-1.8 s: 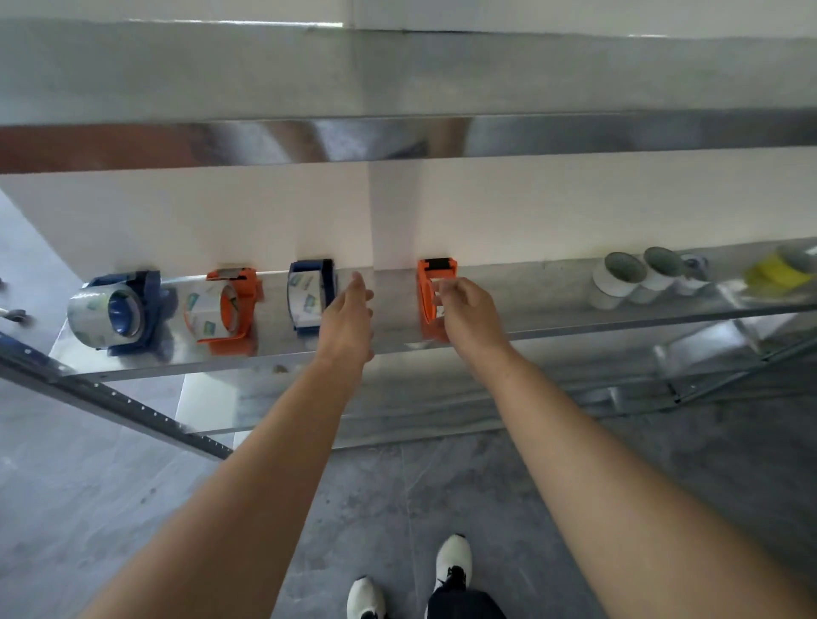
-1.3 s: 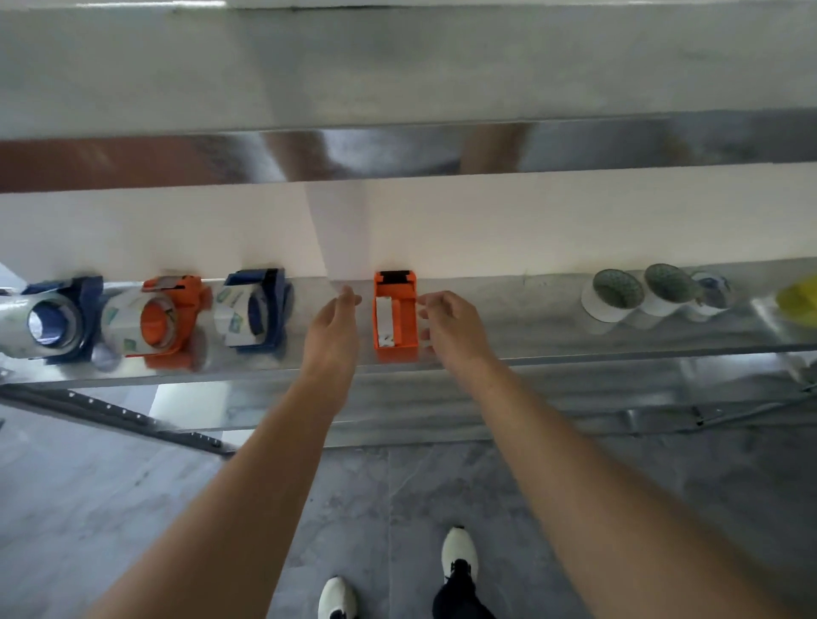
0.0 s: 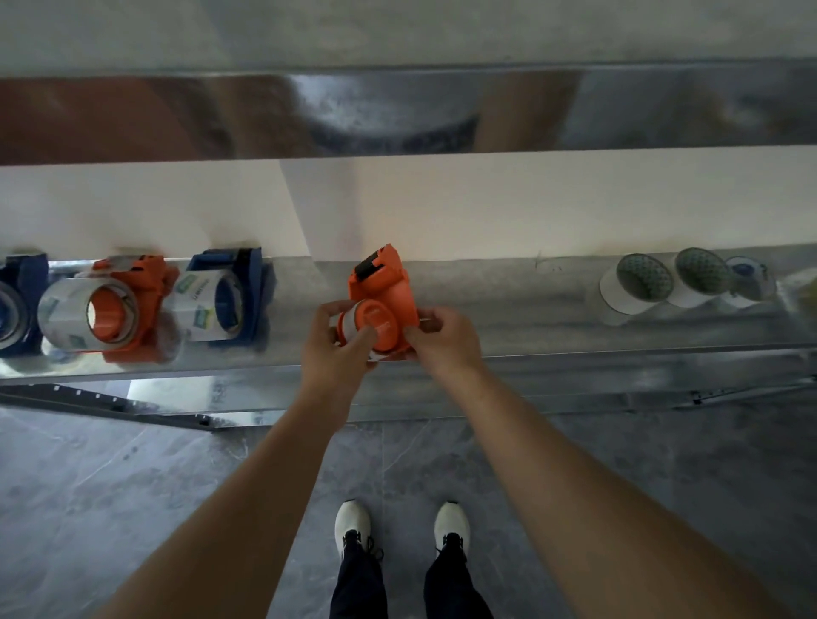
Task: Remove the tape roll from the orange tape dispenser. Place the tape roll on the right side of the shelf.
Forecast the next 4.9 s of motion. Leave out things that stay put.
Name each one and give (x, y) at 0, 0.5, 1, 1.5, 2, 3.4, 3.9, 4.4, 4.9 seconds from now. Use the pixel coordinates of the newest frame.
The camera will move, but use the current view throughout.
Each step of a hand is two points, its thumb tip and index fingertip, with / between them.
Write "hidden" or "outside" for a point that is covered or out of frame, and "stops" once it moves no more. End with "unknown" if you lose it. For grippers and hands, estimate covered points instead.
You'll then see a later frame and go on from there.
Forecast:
orange tape dispenser: (384, 304) (396, 306) (395, 304) (404, 301) (397, 299) (402, 307) stops
thin clear tape roll: (366, 328) (389, 329) (384, 329) (382, 328) (379, 329) (379, 278) (420, 255) (631, 307) outside
left hand: (376, 325)/(356, 305) (381, 311)/(375, 296) (373, 322)/(366, 316) (369, 319)/(363, 316) (357, 306)/(362, 317) (340, 249)/(366, 263) (380, 216)/(404, 232) (520, 240)/(541, 254) (760, 283)/(804, 301)
right hand: (402, 329)/(403, 321) (411, 317)/(419, 316) (403, 312)/(416, 308) (445, 294)/(447, 288) (402, 313)/(398, 298) (413, 270)/(424, 272) (468, 245)/(490, 229) (627, 282)/(652, 258) outside

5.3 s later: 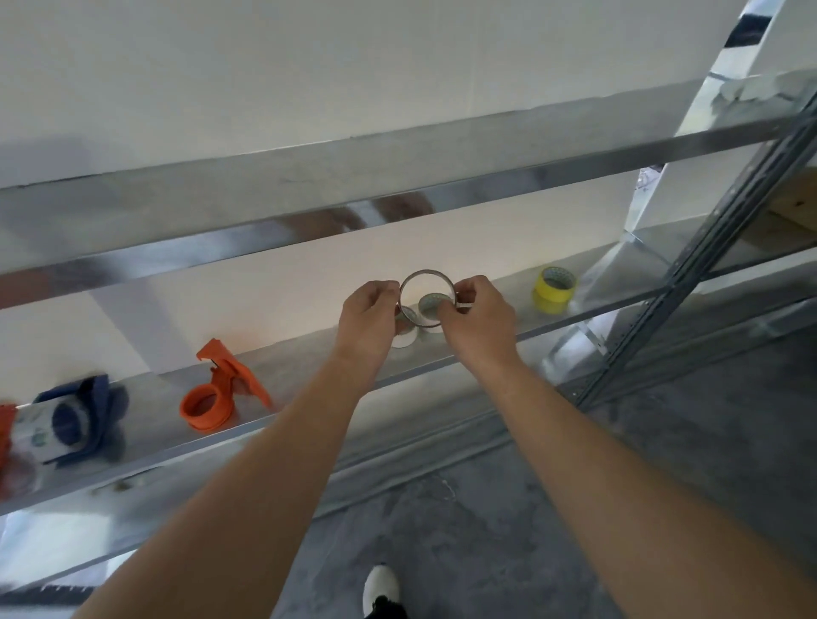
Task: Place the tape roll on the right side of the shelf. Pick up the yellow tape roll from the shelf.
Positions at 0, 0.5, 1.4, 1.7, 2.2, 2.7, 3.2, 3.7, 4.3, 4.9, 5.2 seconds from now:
thin clear tape roll: (428, 299) (473, 277) (514, 283) (513, 291) (511, 298) stops
yellow tape roll: (554, 287) (554, 287) (554, 287) (554, 287) (554, 287) (554, 287) (548, 294) (548, 297) (545, 277) (517, 278) (502, 289)
left hand: (391, 289)/(404, 293) (453, 259)/(461, 268) (504, 266)/(514, 266) (502, 269)/(507, 278) (507, 275)/(511, 282) (523, 244)/(526, 250) (550, 251)/(552, 258) (556, 261)/(560, 271) (543, 254)/(550, 259) (515, 270)/(515, 255) (490, 303)/(488, 271)
right hand: (442, 301)/(454, 294) (485, 276)/(494, 273) (533, 280)/(531, 280) (533, 286)/(529, 289) (528, 296)/(526, 294) (554, 270)/(551, 267) (576, 273)/(574, 266) (577, 283)/(579, 278) (577, 257)/(575, 249) (549, 251)/(545, 244) (531, 266)/(526, 263)

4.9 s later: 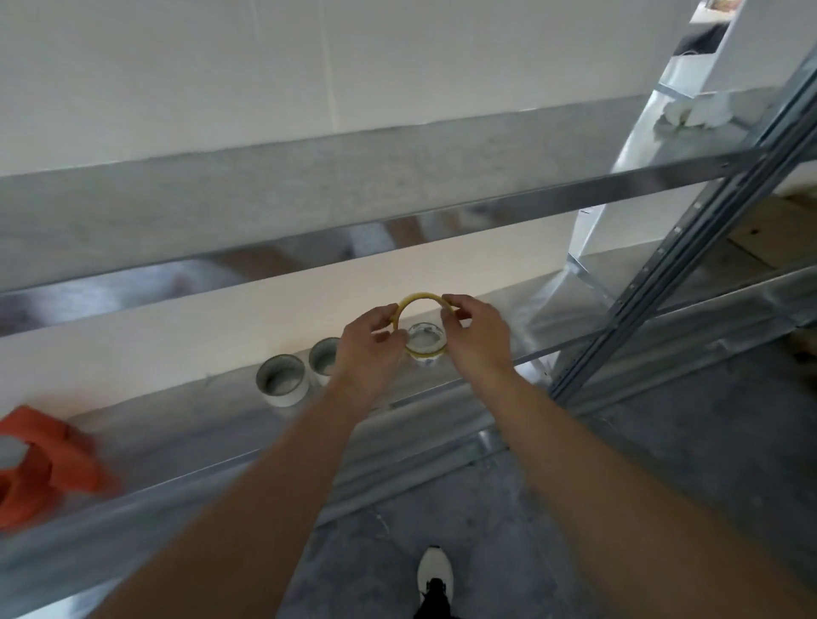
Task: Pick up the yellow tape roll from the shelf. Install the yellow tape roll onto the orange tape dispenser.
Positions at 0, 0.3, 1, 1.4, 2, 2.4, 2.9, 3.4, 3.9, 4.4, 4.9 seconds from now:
yellow tape roll: (424, 325) (384, 359) (204, 384) (14, 404) outside hidden hidden outside outside outside outside
left hand: (399, 334)/(404, 311) (346, 392)/(349, 344) (116, 442)/(88, 372) outside unknown
right hand: (446, 307)/(444, 296) (402, 343)/(401, 334) (209, 370)/(222, 350) outside/(34, 397) unknown

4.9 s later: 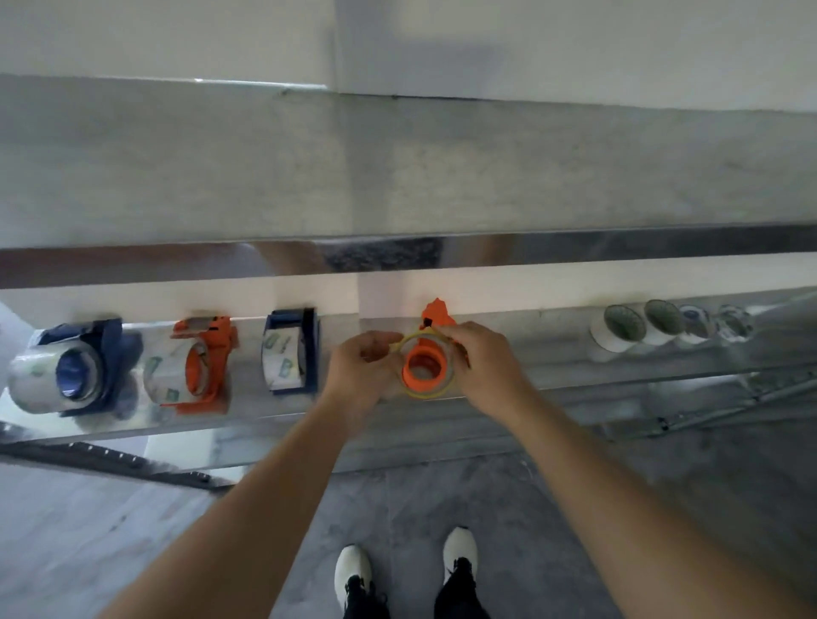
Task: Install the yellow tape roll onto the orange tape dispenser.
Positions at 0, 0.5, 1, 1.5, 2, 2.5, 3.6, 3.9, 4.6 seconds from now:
left hand: (407, 357)/(402, 345) (414, 357)/(417, 349) (408, 361)/(410, 350) (409, 371)/(405, 361) (407, 374)/(411, 366) (405, 360)/(403, 368) (442, 363)/(429, 378) (437, 356)/(433, 381) (429, 379)/(436, 375)
right hand: (448, 351)/(436, 332) (445, 345)/(437, 326) (434, 359)/(425, 345) (461, 347)/(459, 323) (461, 358)/(449, 345) (461, 363)/(464, 349) (421, 335)/(424, 334) (428, 332)/(431, 334) (432, 315)/(439, 323)

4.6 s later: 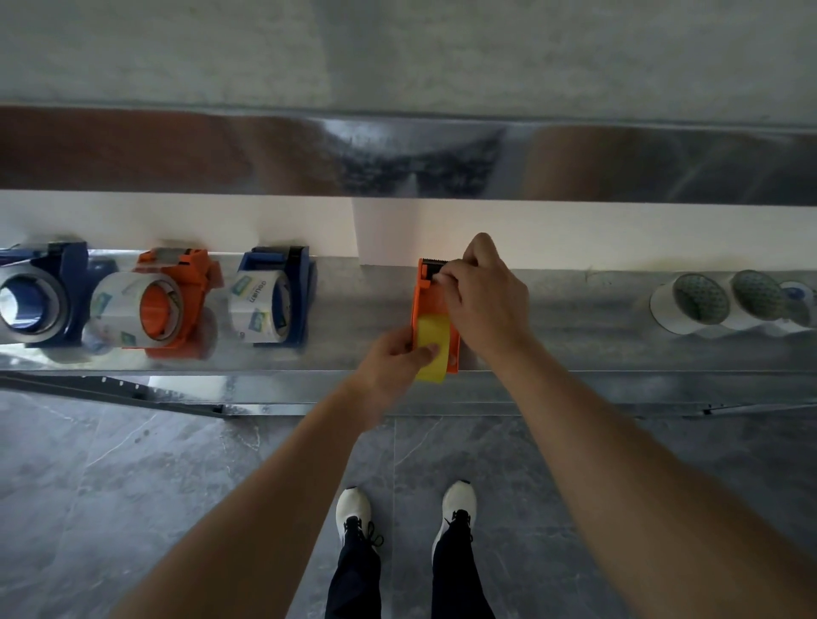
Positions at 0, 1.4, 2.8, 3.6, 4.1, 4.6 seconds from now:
orange tape dispenser: (435, 316) (421, 327) (423, 339) (406, 323) (407, 308) (405, 305)
yellow tape roll: (433, 347) (401, 361) (400, 373) (390, 353) (402, 328) (402, 320)
left hand: (430, 349)/(441, 343) (411, 331)/(417, 359) (401, 376)/(414, 355) (394, 347)/(404, 333) (406, 317)/(419, 315) (405, 302)/(416, 308)
right hand: (442, 268)/(452, 279) (433, 236)/(439, 249) (437, 282)/(442, 295) (435, 298)/(425, 284) (434, 282)/(422, 284) (441, 271)/(435, 269)

